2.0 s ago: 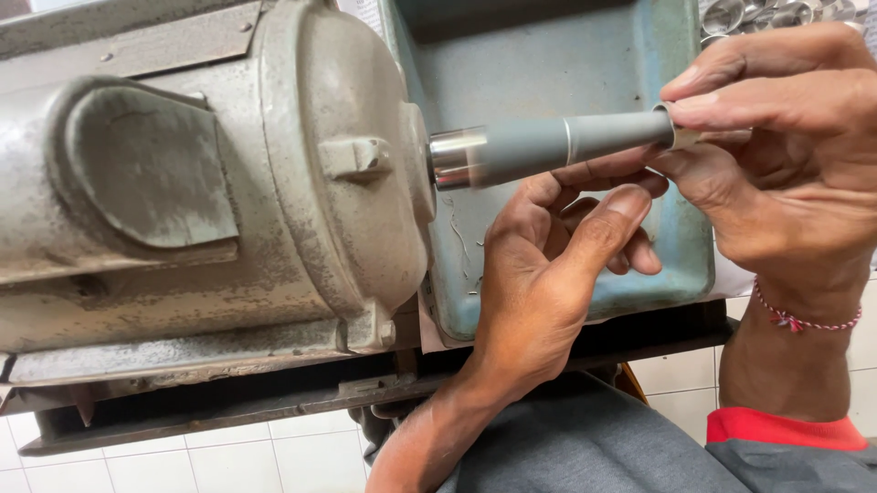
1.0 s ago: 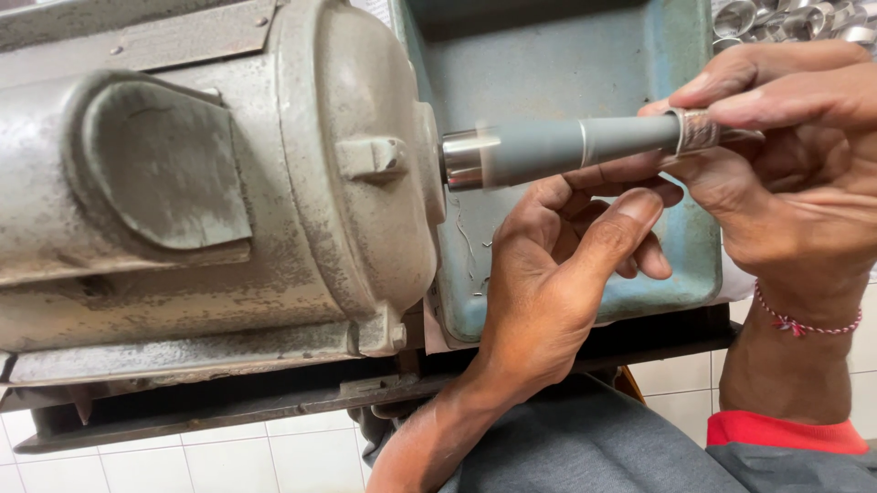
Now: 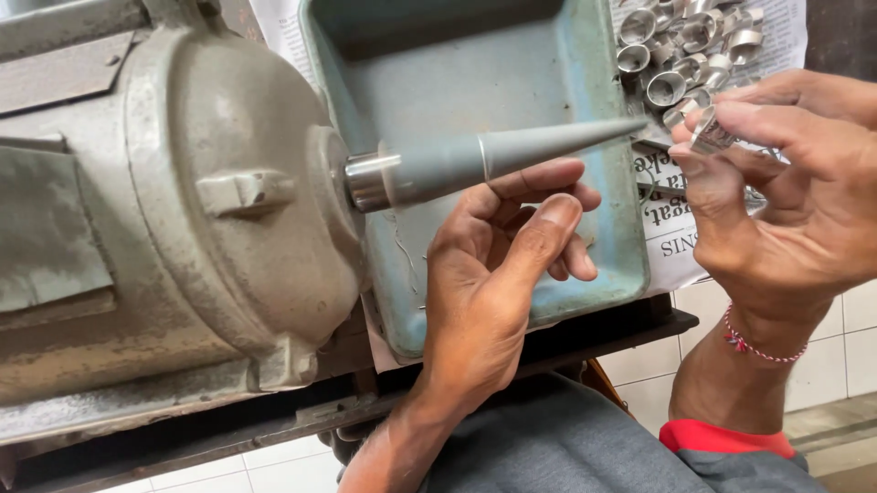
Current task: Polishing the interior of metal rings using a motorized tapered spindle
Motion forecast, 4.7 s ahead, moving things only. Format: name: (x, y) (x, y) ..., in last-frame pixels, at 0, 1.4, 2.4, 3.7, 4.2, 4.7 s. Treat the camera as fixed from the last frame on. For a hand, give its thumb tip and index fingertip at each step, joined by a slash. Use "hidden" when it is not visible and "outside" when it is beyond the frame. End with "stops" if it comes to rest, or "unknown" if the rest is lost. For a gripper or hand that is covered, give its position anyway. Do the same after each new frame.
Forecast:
patterned silver ring: (711, 130) (684, 117) (609, 134) (623, 122) (611, 129) (610, 132)
right hand: (690, 126)/(744, 107) (657, 128)/(723, 100) (583, 148)/(640, 95) (585, 126)/(632, 82) (581, 147)/(644, 87) (585, 144)/(625, 114)

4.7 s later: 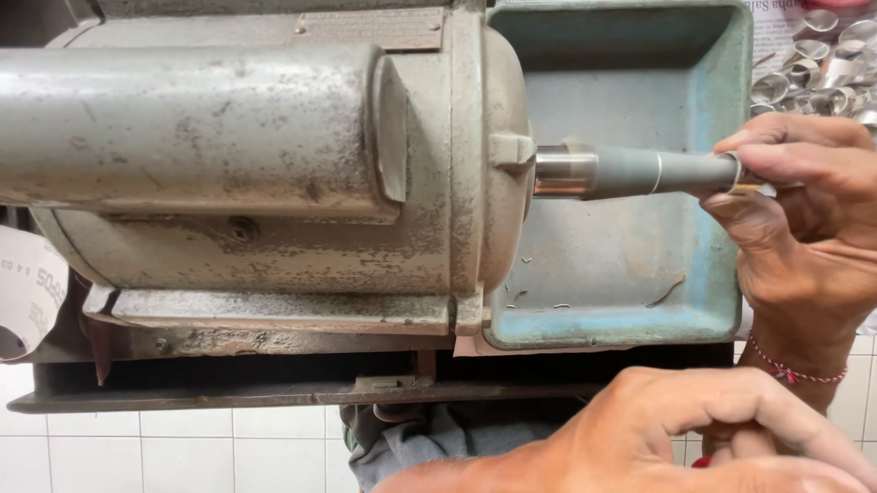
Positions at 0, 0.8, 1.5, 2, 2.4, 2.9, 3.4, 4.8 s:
patterned silver ring: (744, 174) (748, 178) (740, 172) (737, 176) (811, 178) (819, 244) (767, 258) (729, 268)
left hand: (834, 487)/(852, 471) (764, 388)/(775, 388) (732, 364)/(746, 361) (725, 359)/(740, 357) (713, 354)/(731, 353) (730, 313)/(734, 280) (732, 282)/(740, 258) (719, 282)/(718, 262)
right hand: (714, 180)/(765, 160) (719, 185)/(760, 172) (699, 179)/(777, 150) (697, 179)/(785, 141) (777, 187)/(855, 148) (777, 252)/(851, 230) (739, 268)/(805, 228) (719, 285)/(745, 275)

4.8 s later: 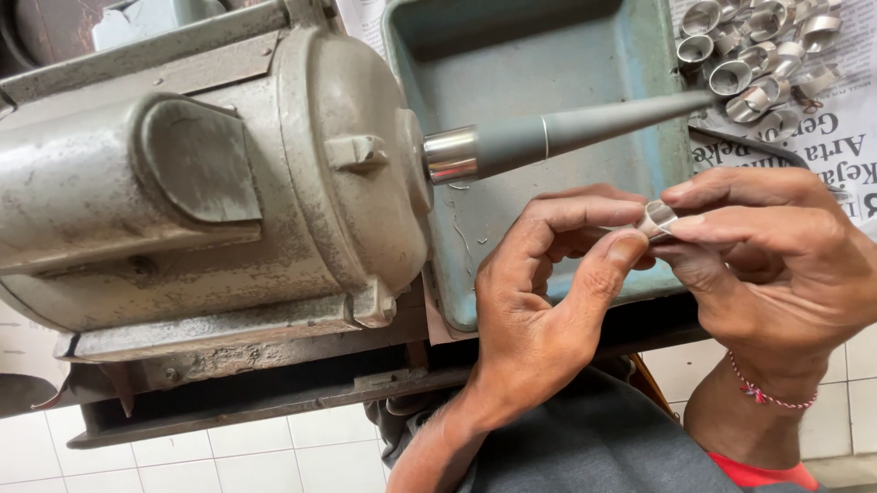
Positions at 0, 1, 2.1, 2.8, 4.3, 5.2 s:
patterned silver ring: (658, 219) (675, 209) (654, 122) (611, 127) (604, 128) (659, 122)
left hand: (631, 237)/(631, 217) (617, 251)/(623, 216) (604, 251)/(617, 233) (610, 254)/(624, 237) (612, 258)/(628, 242) (624, 261)/(633, 244)
right hand: (664, 237)/(689, 222) (665, 224)/(716, 188) (634, 146)/(671, 93) (590, 136)/(624, 101) (589, 159)/(607, 100) (636, 154)/(662, 95)

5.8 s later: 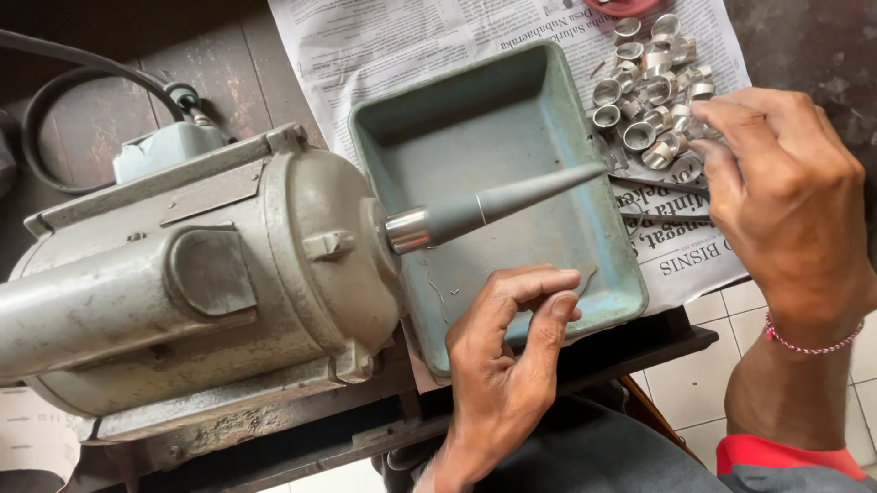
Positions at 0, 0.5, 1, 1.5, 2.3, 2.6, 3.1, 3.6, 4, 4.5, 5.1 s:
patterned silver ring: (702, 129) (670, 70) outside hidden hidden hidden hidden hidden hidden hidden hidden
patterned silver ring: hidden hidden hidden (623, 37) (638, 135) (626, 144) (619, 149) (635, 225) (598, 249) (598, 251) (623, 196)
left hand: (563, 297)/(572, 281) (550, 337)/(552, 320) (505, 339)/(505, 323) (501, 328)/(502, 309) (509, 313)/(512, 297) (514, 310)/(517, 294) (518, 309)/(521, 294) (580, 305)/(572, 271) (593, 289)/(590, 261) (595, 290)/(594, 262) (541, 310)/(540, 286)
right hand: (711, 141)/(701, 103) (677, 73)/(664, 52) outside (604, 47)/(638, 41) (612, 169)/(659, 115) (608, 175)/(648, 126) (600, 183)/(641, 131) (613, 236)/(658, 205) (605, 266)/(620, 226) (604, 270)/(610, 222) (614, 225)/(644, 181)

